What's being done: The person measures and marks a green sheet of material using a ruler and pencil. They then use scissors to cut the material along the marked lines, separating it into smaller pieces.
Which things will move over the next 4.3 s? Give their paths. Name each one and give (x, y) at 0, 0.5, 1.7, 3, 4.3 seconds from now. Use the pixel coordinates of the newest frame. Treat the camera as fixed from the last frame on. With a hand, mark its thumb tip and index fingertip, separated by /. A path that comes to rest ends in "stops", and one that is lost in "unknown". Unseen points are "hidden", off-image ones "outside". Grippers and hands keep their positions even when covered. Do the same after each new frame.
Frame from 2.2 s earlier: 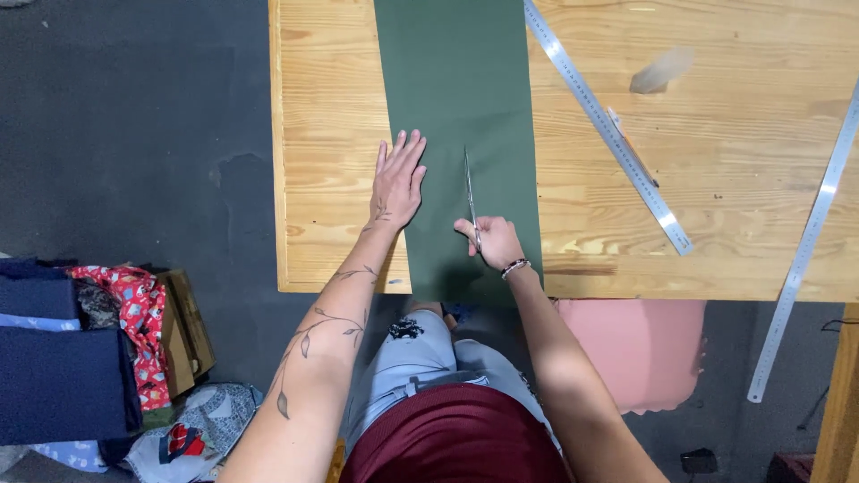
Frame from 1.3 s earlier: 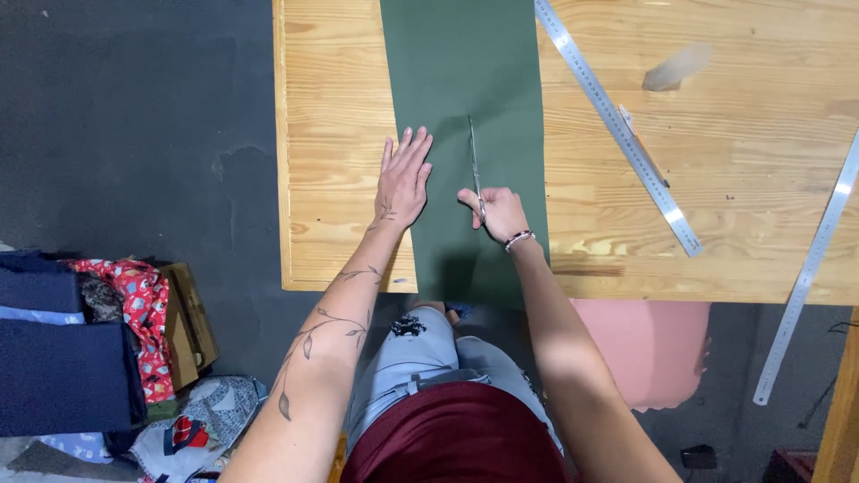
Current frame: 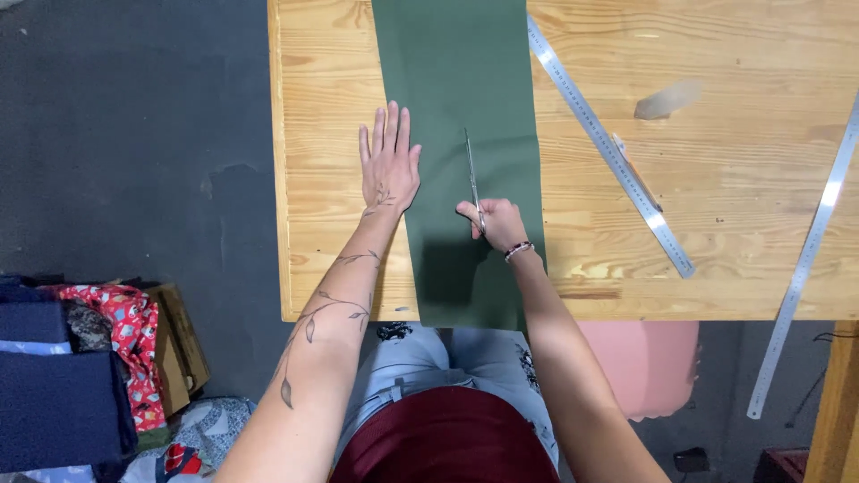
metal scissors: (474, 188) (473, 183) (469, 156) (465, 131) (461, 100)
right hand: (455, 204)/(475, 231) (454, 198)/(478, 224) (450, 174)/(474, 199) (445, 149)/(468, 179) (443, 113)/(461, 151)

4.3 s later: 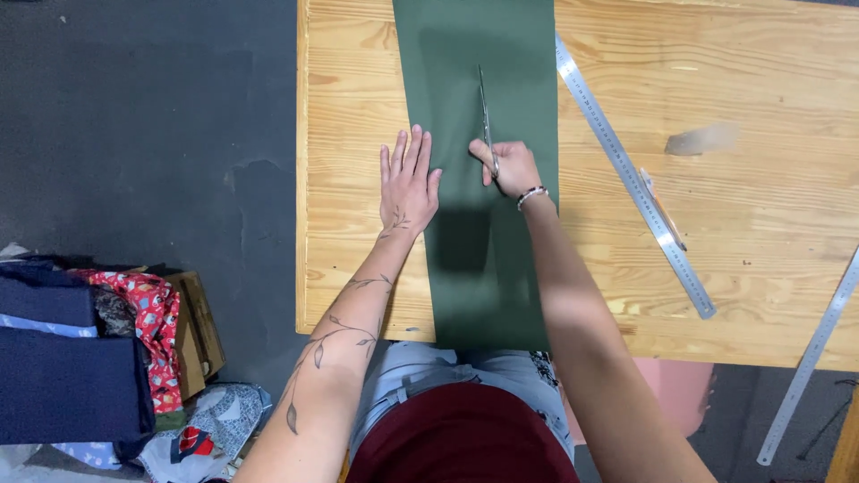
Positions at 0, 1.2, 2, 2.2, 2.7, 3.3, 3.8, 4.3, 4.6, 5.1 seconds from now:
metal scissors: (487, 127) (485, 107) (482, 89) (483, 91) (481, 77) (480, 74) (478, 69) (480, 61) (479, 48) (477, 49)
right hand: (468, 140)/(484, 178) (463, 120)/(483, 158) (462, 102)/(479, 142) (461, 103)/(481, 141) (459, 87)/(476, 130) (457, 83)/(475, 126) (455, 82)/(475, 120) (455, 77)/(476, 113) (456, 60)/(475, 102) (452, 62)/(475, 99)

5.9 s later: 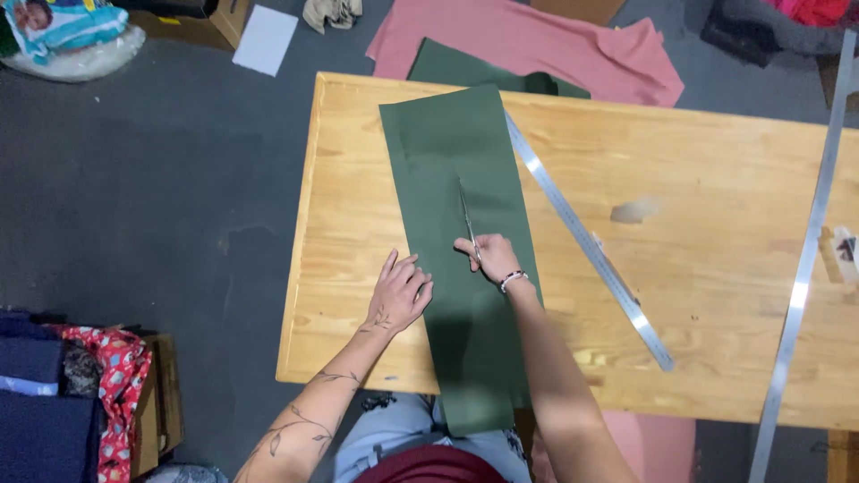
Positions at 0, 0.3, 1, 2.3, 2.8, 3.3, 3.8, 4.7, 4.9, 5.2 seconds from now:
metal scissors: (470, 228) (468, 285) (475, 273) (458, 259) stops
dark green sheet of material: (470, 255) (464, 271) (459, 268) (458, 283) stops
left hand: (432, 284)/(429, 279) (432, 325)/(425, 325) (449, 275)/(427, 234) (444, 292)/(432, 260) (428, 296)/(423, 269) stops
right hand: (451, 241)/(473, 265) (458, 302)/(476, 325) (467, 286)/(482, 314) (448, 276)/(465, 298) stops

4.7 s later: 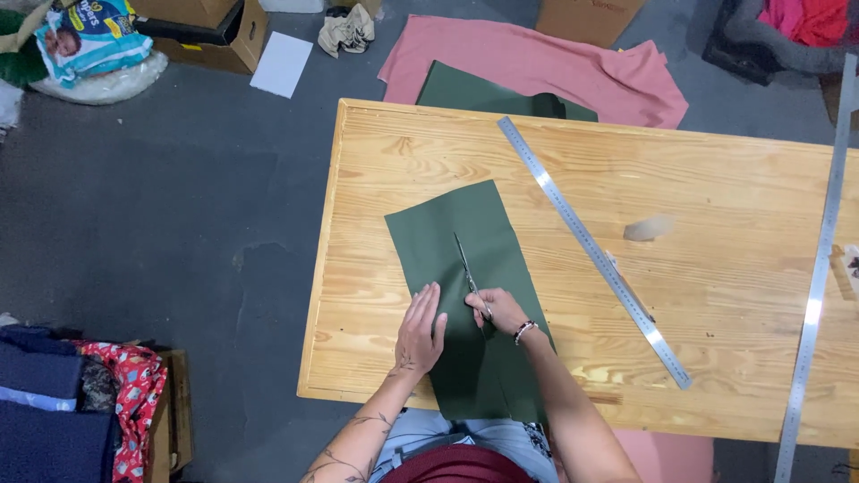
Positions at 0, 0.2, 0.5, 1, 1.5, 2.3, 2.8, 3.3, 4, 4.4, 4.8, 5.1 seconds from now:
metal scissors: (471, 282) (471, 282) (471, 283) (473, 285) (468, 275) (468, 275) (468, 274) (464, 265) (461, 260) (459, 254) (455, 244) (452, 239)
left hand: (445, 314)/(440, 286) (445, 313)/(440, 287) (445, 313)/(441, 286) (446, 314)/(442, 287) (446, 314)/(442, 287) (420, 262)/(409, 235) stops
right hand: (463, 294)/(476, 321) (460, 296)/(478, 320) (460, 297)/(482, 319) (458, 300)/(480, 320) (455, 289)/(475, 311) (454, 289)/(474, 311) (454, 290)/(476, 310) (450, 280)/(472, 301) (445, 274)/(470, 292) (442, 268)/(467, 286) (439, 257)/(464, 280) (437, 252)/(462, 275)

